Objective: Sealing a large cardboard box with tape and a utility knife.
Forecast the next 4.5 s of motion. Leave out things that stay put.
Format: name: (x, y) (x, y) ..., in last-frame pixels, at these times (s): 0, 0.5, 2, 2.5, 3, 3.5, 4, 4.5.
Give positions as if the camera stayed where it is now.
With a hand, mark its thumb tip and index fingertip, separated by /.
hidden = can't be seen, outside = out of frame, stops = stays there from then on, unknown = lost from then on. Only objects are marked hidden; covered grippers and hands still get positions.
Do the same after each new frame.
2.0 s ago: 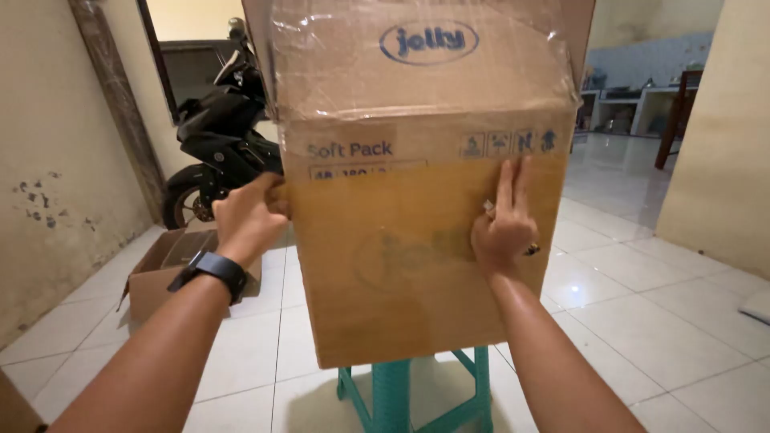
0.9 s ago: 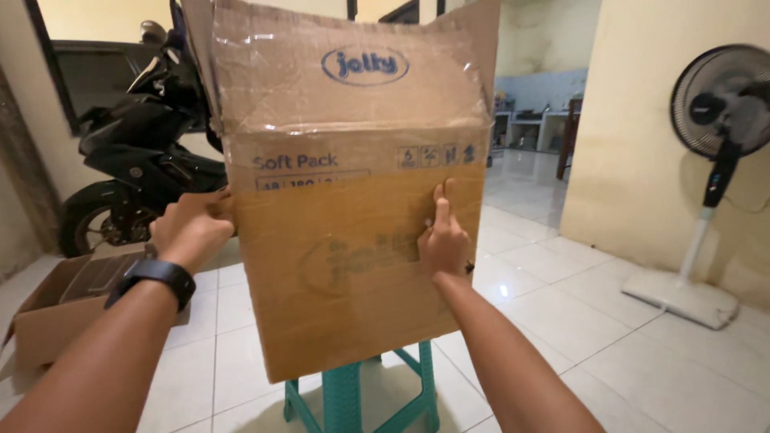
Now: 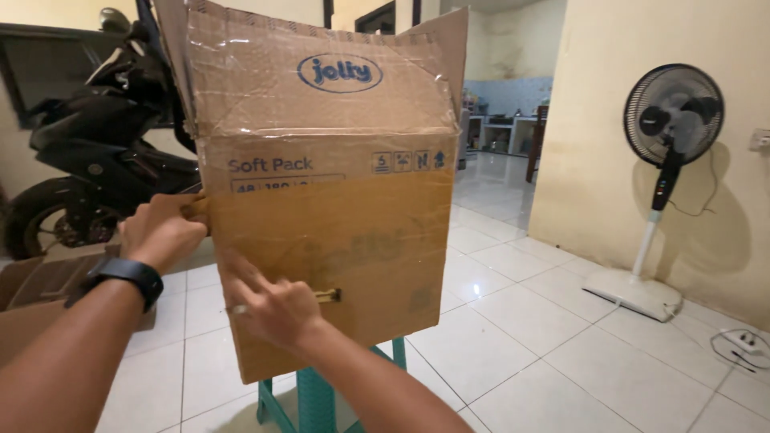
brown packing tape roll: (178, 209) (177, 209) (244, 248) (207, 233) (192, 219) (210, 212) (234, 244) (291, 233)
yellow and black utility knife: (315, 297) (291, 301) (386, 337) (379, 312) (336, 240) (355, 239) (406, 245) (452, 250)
left hand: (199, 223)/(201, 196) (198, 221)/(204, 199) (282, 295)/(255, 240) (220, 231)/(205, 229) (167, 217)/(167, 213) (184, 214)/(177, 212) (223, 247)/(218, 235) (284, 260)/(282, 234)
right hand: (237, 296)/(234, 285) (233, 329)/(238, 323) (323, 355)/(310, 342) (315, 287)/(302, 258) (289, 231)/(262, 209) (310, 246)/(280, 211) (373, 234)/(380, 206) (433, 218)/(458, 231)

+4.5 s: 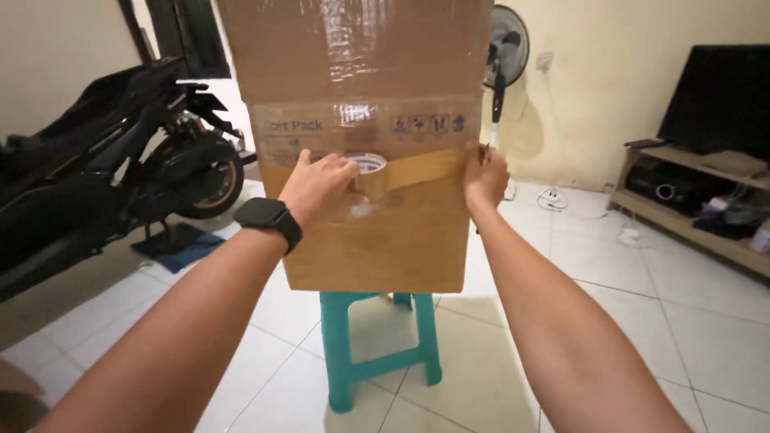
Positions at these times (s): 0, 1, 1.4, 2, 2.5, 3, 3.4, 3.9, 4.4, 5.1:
brown packing tape roll: (363, 176) (221, 174) (227, 175) (210, 164) (224, 161) (230, 163) (234, 163) (232, 165) (230, 161) (208, 160)
yellow and black utility knife: (481, 162) (494, 206) (497, 203) (500, 196) (498, 197) (459, 224) (379, 222) (388, 202) (457, 215) (286, 256)
left hand: (362, 201)/(351, 179) (210, 185)/(212, 180) (222, 187)/(216, 182) (224, 174)/(212, 174) (227, 169)/(226, 165) (233, 171)/(234, 171) (237, 171)/(234, 173) (234, 174)/(233, 177) (229, 166)/(225, 167) (221, 166)/(218, 171)
right hand: (470, 142)/(476, 151) (474, 176)/(481, 181) (478, 175)/(483, 180) (482, 165)/(486, 172) (479, 168)/(484, 176) (447, 220)/(440, 199) (364, 180)/(345, 184) (384, 175)/(363, 160) (470, 174)/(456, 159) (244, 263)/(225, 241)

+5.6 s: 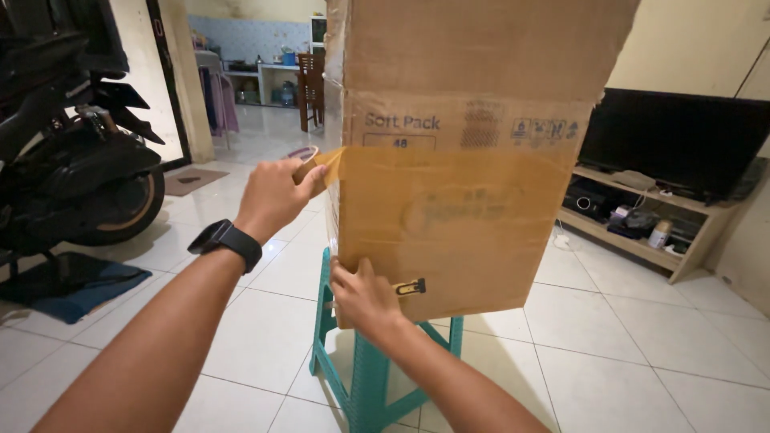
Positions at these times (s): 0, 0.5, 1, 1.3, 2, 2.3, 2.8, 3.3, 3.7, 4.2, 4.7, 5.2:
brown packing tape roll: (301, 168) (320, 164) (343, 154) (353, 166) (356, 164) (309, 156) (284, 137) (287, 141) (285, 138) (272, 146) (274, 121) (280, 125)
yellow and black utility knife: (401, 290) (418, 283) (435, 272) (447, 278) (428, 170) (433, 183) (419, 179) (419, 186) (394, 101) (409, 101) stops
left hand: (324, 168)/(307, 178) (345, 172)/(310, 178) (368, 163)/(334, 160) (335, 179)/(337, 165) (335, 166)/(340, 154) (304, 183)/(300, 151) (270, 152)/(276, 141) (273, 144)/(273, 142) (274, 140)/(273, 139) (260, 142)/(258, 144) (277, 115)/(276, 114) (288, 126)/(288, 121)
right hand: (344, 298)/(338, 280) (360, 311)/(356, 289) (390, 298)/(376, 288) (405, 303)/(399, 293) (440, 160)/(453, 117) (447, 170)/(448, 124) (437, 155)/(427, 115) (377, 166)/(364, 128) (336, 123)/(332, 104) (356, 97)/(353, 74) stops

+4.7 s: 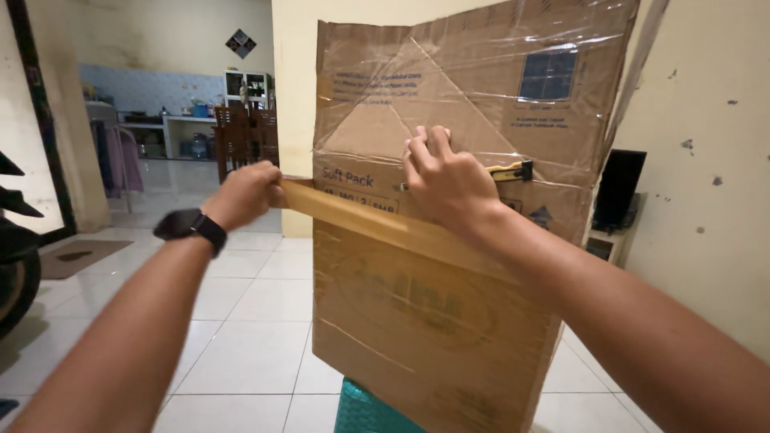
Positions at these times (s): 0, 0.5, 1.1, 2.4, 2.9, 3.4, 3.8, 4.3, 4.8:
brown packing tape roll: (274, 192) (276, 195) (285, 197) (294, 188) (295, 193) stops
yellow and black utility knife: (496, 174) (490, 173) (486, 170) (618, 263) (563, 264) (565, 268) (566, 271) (573, 260) (580, 255)
large open Jolly cardboard box: (455, 216) (455, 216) (455, 216) (455, 216) (455, 210) (453, 210) (460, 210) (469, 211) (471, 210)
left hand: (279, 186)/(277, 185) (287, 196)/(286, 190) (294, 195)/(296, 189) (317, 170)/(304, 170) (312, 173)/(304, 176) (319, 178)/(308, 180) stops
right hand: (422, 169)/(414, 142) (419, 169)/(411, 143) (416, 167)/(407, 139) (597, 244)/(584, 223) (506, 226)/(587, 198) (515, 229)/(593, 201) (516, 232)/(593, 202) (524, 230)/(598, 202) (533, 226)/(600, 196)

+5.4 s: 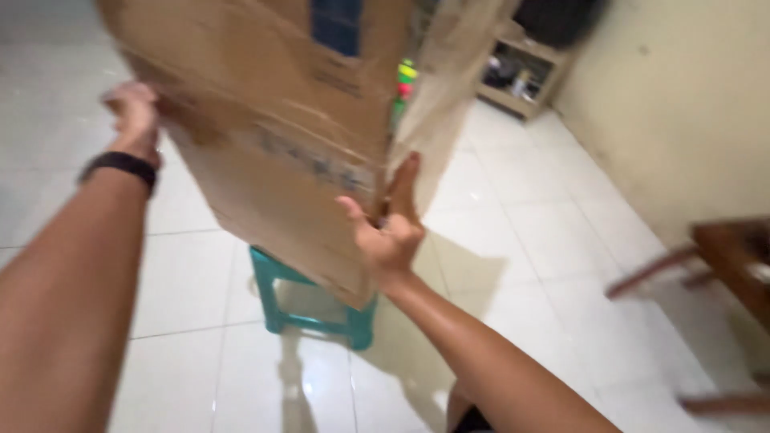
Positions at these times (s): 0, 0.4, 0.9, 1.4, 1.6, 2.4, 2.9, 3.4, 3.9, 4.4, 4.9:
brown packing tape roll: (119, 112) (117, 135) (155, 128) (149, 141) (145, 131) (201, 115) (203, 123) (228, 141) (266, 140) (279, 154) (273, 110)
yellow and black utility knife: hidden hidden hidden hidden (338, 316) (182, 251) (212, 245) (219, 237) (238, 226) (228, 206) (224, 211)
large open Jolly cardboard box: (307, 126) (292, 110) (294, 71) (297, 67) (292, 67) (352, 62) stops
left hand: (127, 86)/(156, 98) (155, 146)/(135, 119) (202, 146)/(190, 117) (198, 170)/(193, 137) (176, 162)/(192, 129) (212, 152)/(229, 121) (192, 152)/(204, 134) (213, 162)/(209, 158) (241, 141)/(255, 138) (264, 151)/(273, 149) (260, 109)/(261, 107)
right hand: (345, 201)/(419, 159) (344, 206)/(415, 166) (371, 215)/(406, 196) (381, 227)/(404, 206) (364, 226)/(404, 239) (219, 203)/(239, 195) (259, 211)/(281, 208) (276, 214)/(288, 211) (294, 194)/(312, 194) (283, 176)/(313, 178) (286, 186)/(312, 191)

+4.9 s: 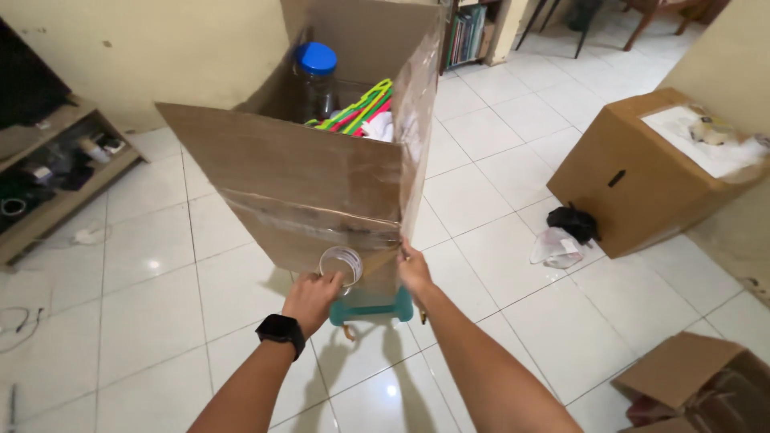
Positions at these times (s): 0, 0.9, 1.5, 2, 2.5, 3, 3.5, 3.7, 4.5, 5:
brown packing tape roll: (340, 267) (209, 218) (218, 198) (227, 198) (232, 196) (229, 197) (233, 206) (236, 211) (229, 255) (227, 321)
yellow and black utility knife: (422, 310) (396, 299) (387, 296) (377, 294) (382, 301) (276, 262) (275, 325) (272, 311) (343, 306) (318, 343)
large open Jolly cardboard box: (325, 162) (325, 162) (325, 162) (325, 162) (325, 162) (325, 162) (325, 162) (325, 162) (326, 149) (287, 158)
left hand: (329, 291)/(334, 283) (209, 241)/(195, 233) (218, 217)/(208, 211) (225, 218)/(215, 214) (230, 215)/(219, 211) (225, 216)/(216, 211) (227, 222)/(225, 212) (230, 229)/(249, 209) (221, 273)/(243, 245) (222, 347)/(248, 306)
right hand: (400, 255)/(399, 235) (405, 252)/(428, 232) (404, 258)/(429, 241) (394, 255)/(417, 238) (400, 261)/(417, 243) (315, 240)/(344, 240) (281, 288)/(282, 294) (283, 286)/(282, 287) (338, 287)/(337, 288) (317, 320)/(309, 317)

